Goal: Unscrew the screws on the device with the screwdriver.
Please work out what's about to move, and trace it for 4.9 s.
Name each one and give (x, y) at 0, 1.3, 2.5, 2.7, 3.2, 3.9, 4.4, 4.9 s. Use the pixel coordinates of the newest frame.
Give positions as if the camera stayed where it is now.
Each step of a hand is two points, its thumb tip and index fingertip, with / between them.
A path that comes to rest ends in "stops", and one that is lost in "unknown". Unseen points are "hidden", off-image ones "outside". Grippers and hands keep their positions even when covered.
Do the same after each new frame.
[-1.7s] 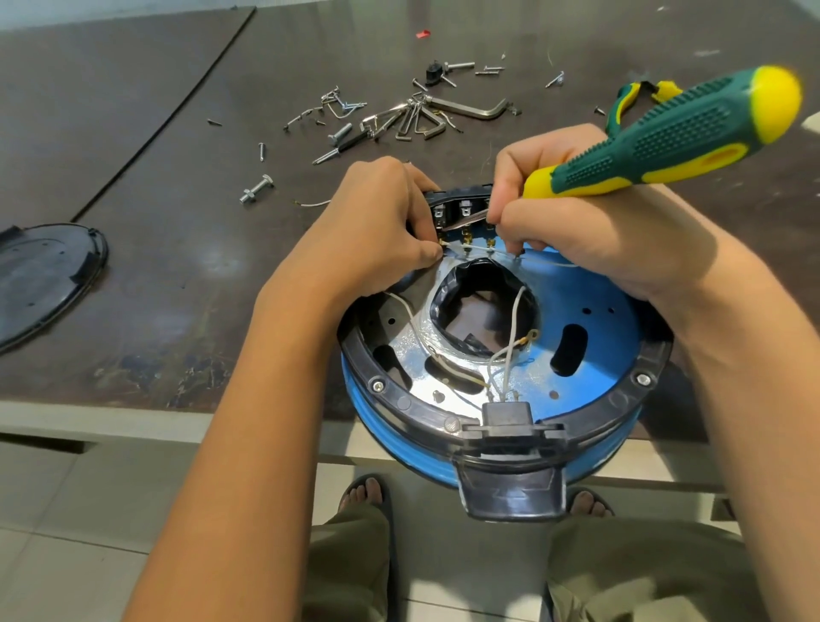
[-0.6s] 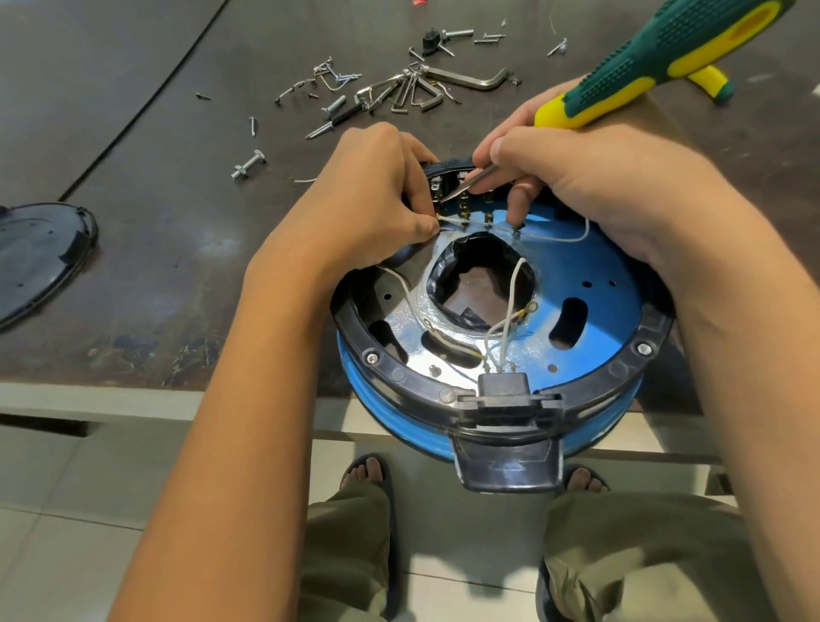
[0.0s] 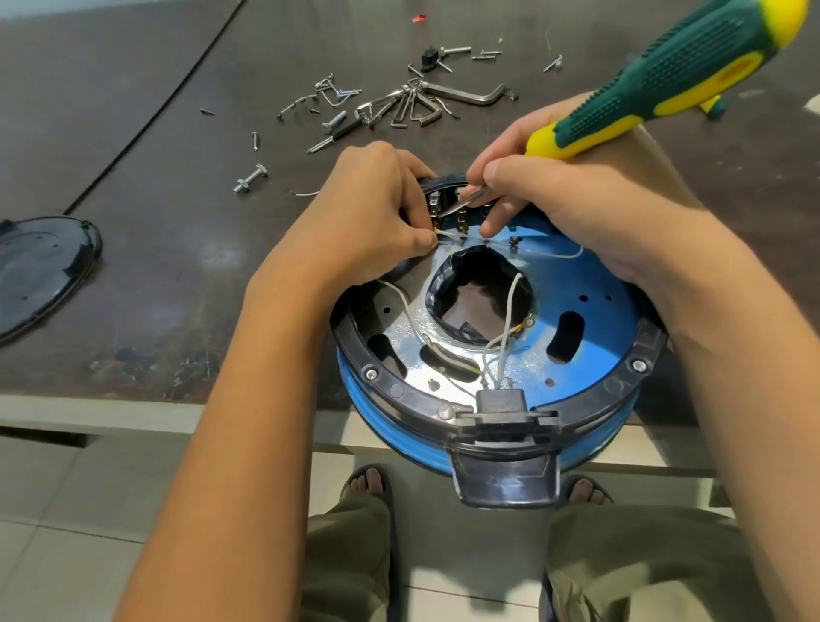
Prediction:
green and yellow screwdriver: (634, 92) (620, 83) (719, 68) (753, 83) (687, 171) (672, 170) (662, 180) (662, 170)
round blue and black device housing: (491, 327) (490, 327) (489, 321) (484, 302) (480, 282) (482, 269) (470, 252) (455, 265)
left hand: (426, 234)/(434, 239) (430, 242)/(436, 245) (445, 227)/(437, 229) (439, 209)/(429, 214) (422, 209)/(420, 212) (453, 211)/(451, 226) (387, 193)/(414, 186) (587, 320)/(566, 249)
right hand: (493, 169)/(475, 182) (484, 170)/(476, 184) (548, 82)/(539, 141) (595, 57)/(578, 113) (540, 136)/(534, 161) (547, 125)/(540, 146) (546, 130)/(555, 156) (601, 95)/(596, 132)

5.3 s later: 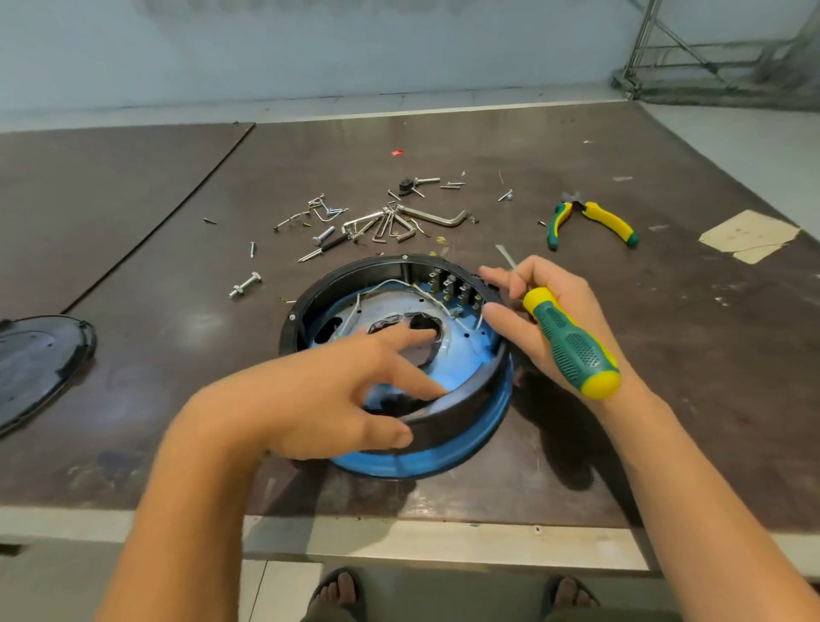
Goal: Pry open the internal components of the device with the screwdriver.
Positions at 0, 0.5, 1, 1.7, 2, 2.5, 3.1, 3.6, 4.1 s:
green and yellow screwdriver: (566, 336) (540, 344) (566, 344) (600, 315) (597, 300) (602, 300) (595, 296) (571, 287) (565, 289)
round blue and black device housing: (400, 362) (360, 338) (354, 332) (341, 324) (336, 323) (354, 329) stops
black and red rocker switch: hidden hidden hidden (423, 334) (418, 341) (410, 354) (408, 364) (406, 364) (408, 380)
black and red rocker switch: hidden hidden hidden (408, 345) hidden hidden hidden hidden (387, 388)
left hand: (406, 430)/(462, 396) (438, 310)/(426, 288) (411, 386)/(417, 342) (391, 363)/(408, 329) (436, 341)/(415, 307) (424, 376)/(431, 332) (421, 384)/(426, 342) (423, 380)/(423, 334) (423, 351)/(424, 342)
right hand: (486, 314)/(518, 306) (471, 319)/(490, 309) (478, 313)/(500, 315) (498, 268)/(493, 268) (490, 283)/(500, 307) (504, 301)/(522, 319) (488, 313)/(502, 332) (479, 296)/(482, 332) (481, 300)/(484, 332)

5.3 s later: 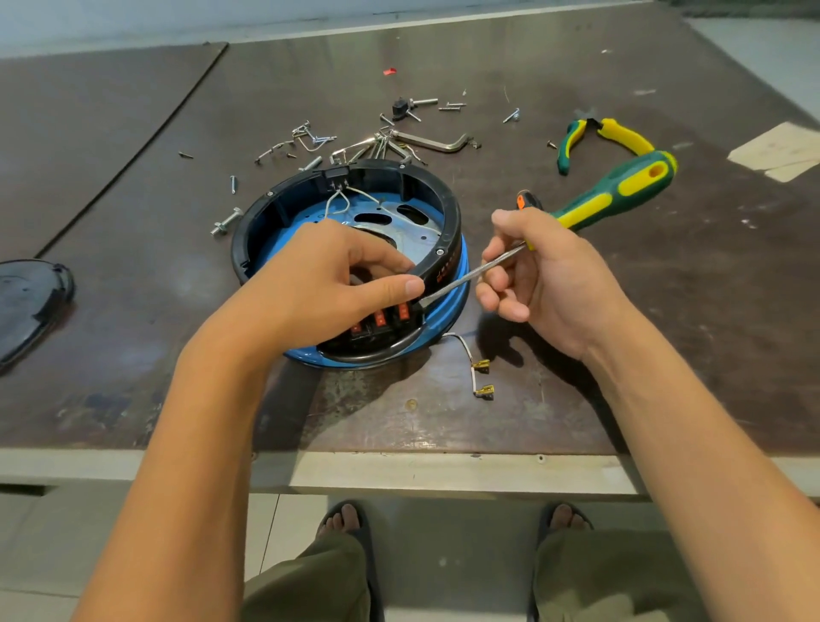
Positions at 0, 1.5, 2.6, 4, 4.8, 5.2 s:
green and yellow screwdriver: (592, 207) (621, 230) (614, 192) (643, 206) (459, 324) (466, 330)
round blue and black device housing: (351, 263) (347, 261) (348, 264) (344, 257) (335, 250) (335, 251)
black and red rocker switch: (404, 312) (403, 307) (402, 310) (408, 301) (409, 283) (410, 273)
left hand: (421, 281)/(421, 268) (417, 273)/(428, 271) (422, 272)/(421, 274) (419, 253)/(413, 269) (418, 239)/(416, 256) (412, 232)/(406, 266)
right hand: (490, 216)/(489, 257) (505, 219)/(502, 262) (493, 197)/(504, 243) (603, 151)/(509, 210) (405, 284)/(435, 284) (404, 288)/(439, 283)

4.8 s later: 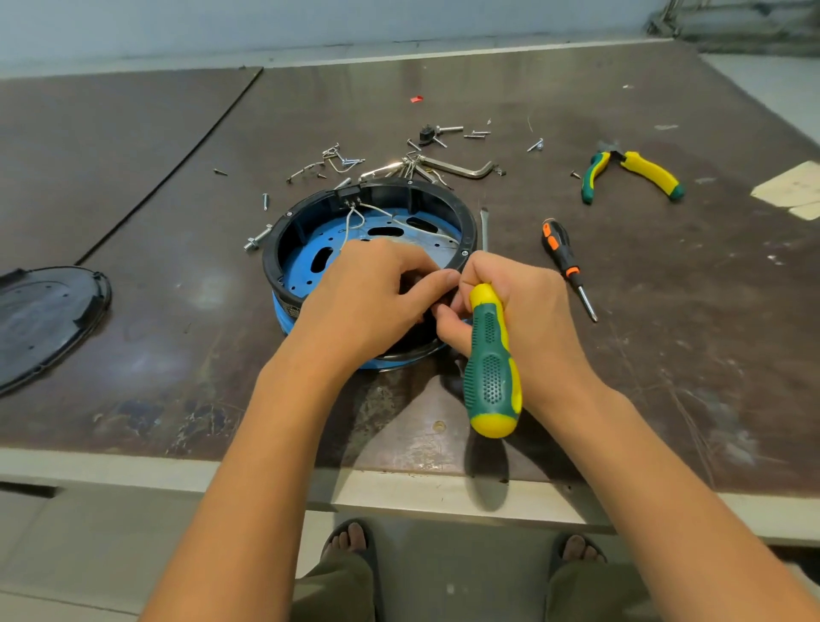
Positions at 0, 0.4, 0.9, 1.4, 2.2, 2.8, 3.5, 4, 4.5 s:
green and yellow screwdriver: (491, 349) (498, 356) (575, 284) (689, 239) (622, 247) (585, 233) (613, 268) (582, 241) (587, 259)
black and red rocker switch: (445, 307) (447, 298) (518, 287) (518, 287) hidden hidden hidden hidden hidden
left hand: (454, 265)/(448, 280) (448, 258)/(439, 290) (457, 305)/(432, 261) (434, 316)/(427, 283) (437, 300)/(428, 296) (424, 268)/(395, 302) stops
right hand: (438, 307)/(470, 309) (438, 311)/(474, 309) (508, 245)/(554, 271) (585, 218)/(564, 245) (506, 268)/(536, 284) (499, 246)/(504, 274) (487, 301)/(506, 305) (479, 285)/(510, 292) (485, 302)/(485, 305)

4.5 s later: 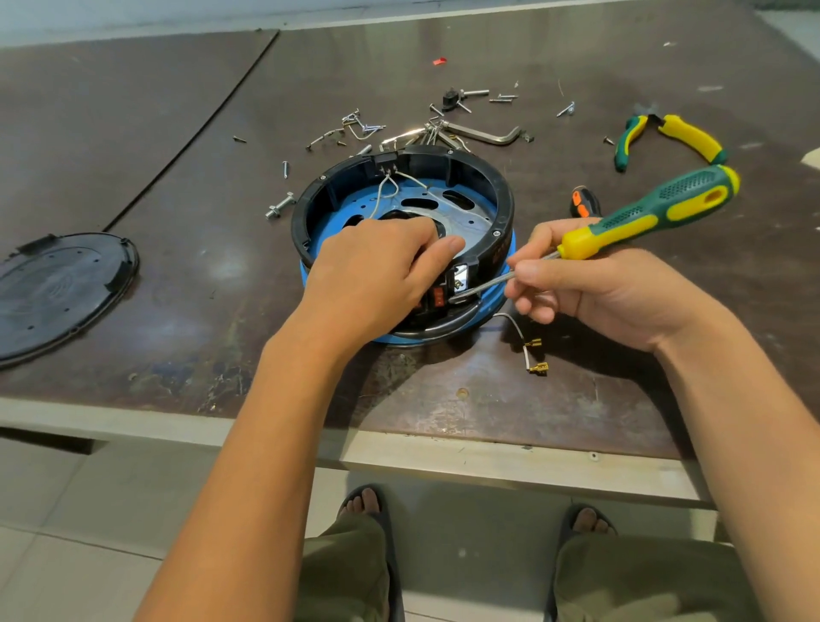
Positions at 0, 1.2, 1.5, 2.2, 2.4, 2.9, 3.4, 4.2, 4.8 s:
green and yellow screwdriver: (625, 223) (637, 218) (642, 216) (597, 233) (607, 219) (611, 214) (598, 218) (582, 279) (517, 319)
black and red rocker switch: (438, 295) (439, 297) (439, 297) (439, 299) (436, 300) (439, 300) (440, 301) (452, 291) (454, 275)
left hand: (456, 231)/(415, 268) (452, 229)/(413, 269) (445, 225)/(410, 267) (449, 226)/(412, 264) (449, 227)/(412, 265) (449, 228)/(410, 267) (448, 227)/(412, 266) (444, 211)/(412, 258) (441, 205)/(414, 256)
right hand: (514, 269)/(513, 272) (573, 211)/(573, 239) (563, 204)/(575, 234) (529, 230)/(548, 254) (532, 216)/(550, 247) (529, 215)/(542, 251) (518, 222)/(527, 258) (470, 256)/(505, 259) (452, 291)/(476, 279)

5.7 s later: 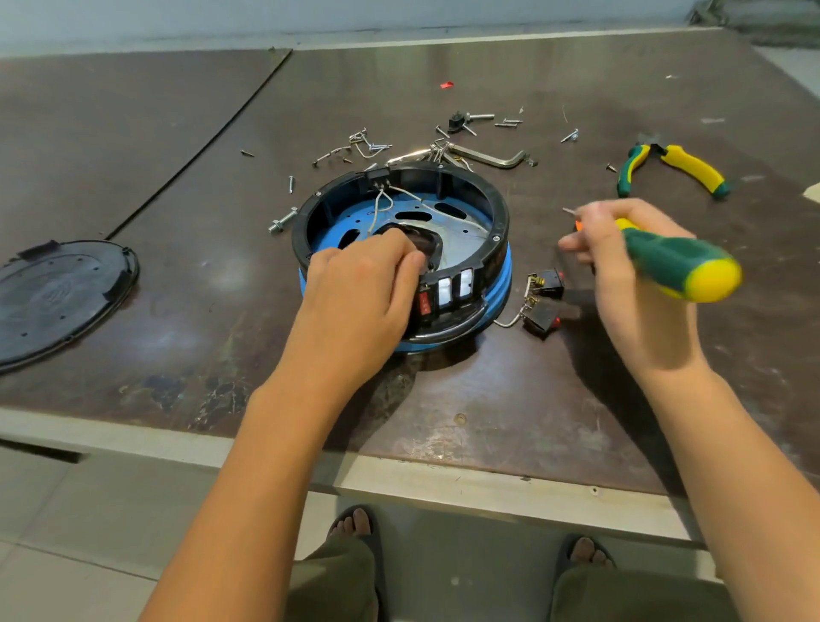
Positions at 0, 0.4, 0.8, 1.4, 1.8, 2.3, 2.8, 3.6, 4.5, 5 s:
green and yellow screwdriver: (656, 254) (679, 244) (646, 258) (636, 252) (623, 237) (611, 238) (603, 235) (638, 245) (607, 239) (623, 237)
round blue and black device housing: (402, 257) (401, 254) (400, 255) (405, 256) (416, 260) stops
left hand: (414, 251)/(412, 273) (443, 285)/(432, 268) (441, 286)/(435, 261) (441, 292)/(440, 263) (449, 303)/(444, 278) (457, 304)/(439, 285) (462, 309)/(442, 284) (450, 311)/(446, 271) stops
right hand: (595, 201)/(578, 222) (592, 213)/(590, 211) (560, 261)/(572, 262) (561, 246)/(559, 265) (552, 218)/(543, 258) (541, 225)/(546, 260) (533, 224)/(540, 259) (559, 219)/(548, 264) (539, 221)/(549, 256) (536, 222)/(536, 269)

